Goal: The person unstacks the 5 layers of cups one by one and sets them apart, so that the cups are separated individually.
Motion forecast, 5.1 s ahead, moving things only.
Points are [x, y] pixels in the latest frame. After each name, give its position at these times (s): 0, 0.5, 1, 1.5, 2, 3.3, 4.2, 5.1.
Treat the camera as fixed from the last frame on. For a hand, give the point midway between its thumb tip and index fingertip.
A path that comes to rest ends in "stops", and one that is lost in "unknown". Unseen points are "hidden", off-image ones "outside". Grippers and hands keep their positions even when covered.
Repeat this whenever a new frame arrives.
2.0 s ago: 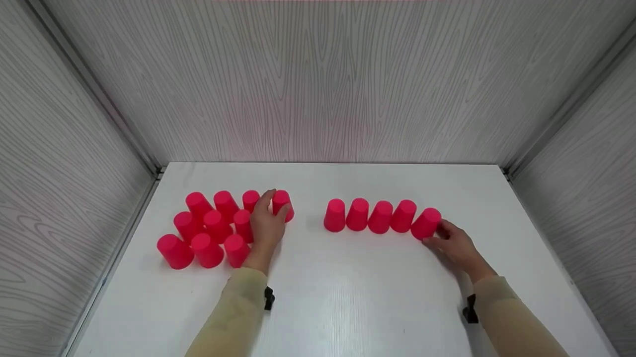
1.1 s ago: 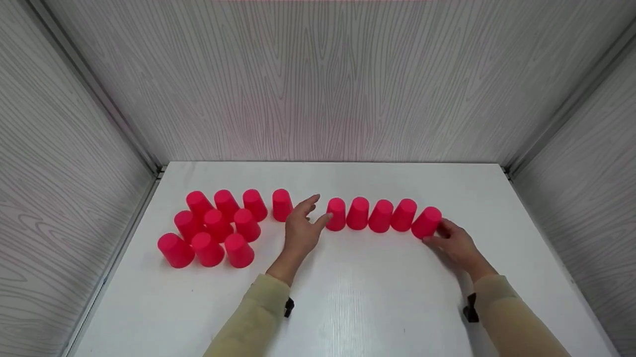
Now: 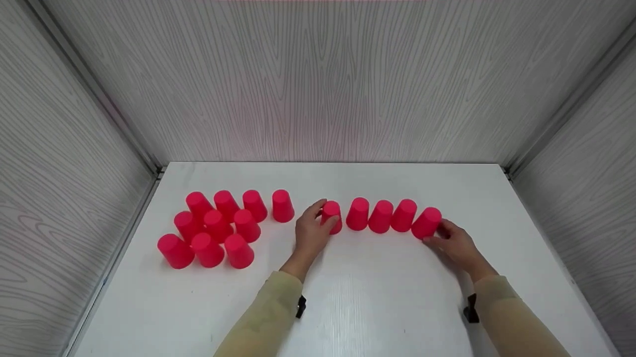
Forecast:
red plastic cup: [332, 216] [308, 217] [285, 222] [278, 224] stops
left hand: [327, 203] [302, 205] [279, 210] [272, 213] [271, 212] [276, 201] [356, 194] [357, 199]

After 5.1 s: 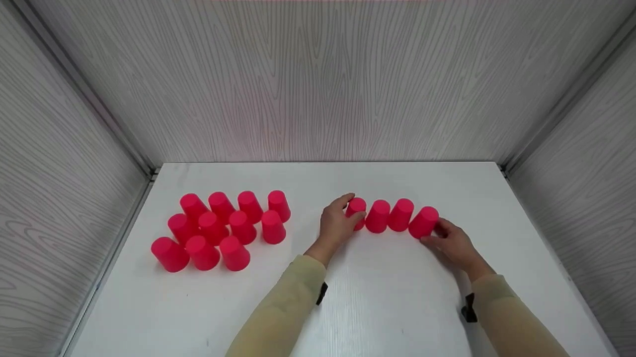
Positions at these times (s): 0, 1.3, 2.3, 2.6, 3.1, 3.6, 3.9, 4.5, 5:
red plastic cup: [356, 213] [311, 237] [267, 252] stops
left hand: [354, 198] [305, 224] [262, 239] [259, 240] [260, 239] [260, 238] [258, 236] [309, 206] [370, 196]

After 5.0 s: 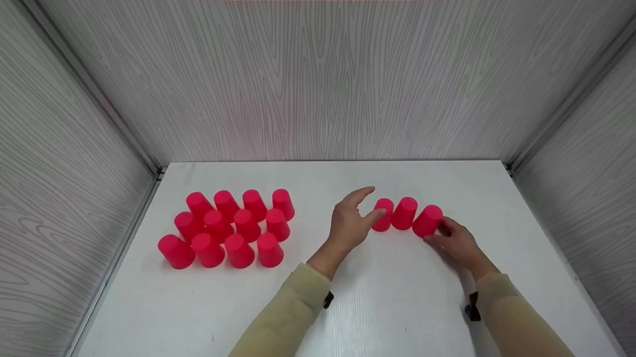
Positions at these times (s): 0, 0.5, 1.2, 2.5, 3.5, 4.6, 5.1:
red plastic cup: [383, 214] [383, 214] [376, 213] [312, 204] stops
left hand: [374, 194] [377, 199] [374, 200] [309, 193] [306, 192] [368, 187] [401, 195]

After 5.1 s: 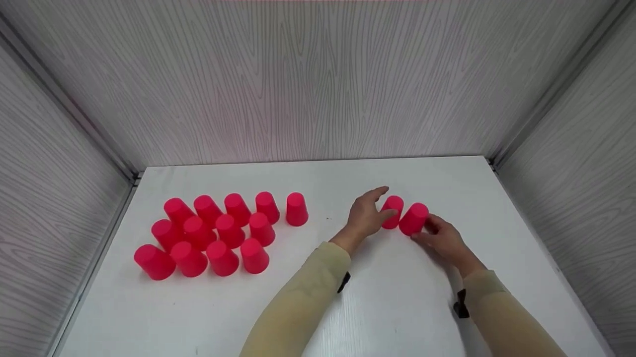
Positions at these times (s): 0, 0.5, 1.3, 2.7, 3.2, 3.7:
red plastic cup: [392, 211] [393, 212] [329, 236] [295, 259] stops
red plastic cup: [413, 219] [413, 219] [414, 218] [372, 212] [321, 225] [311, 230]
left hand: [387, 194] [390, 199] [327, 225] [291, 249] stops
right hand: [411, 220] [411, 221] [412, 220] [369, 211] [318, 224] [307, 229]

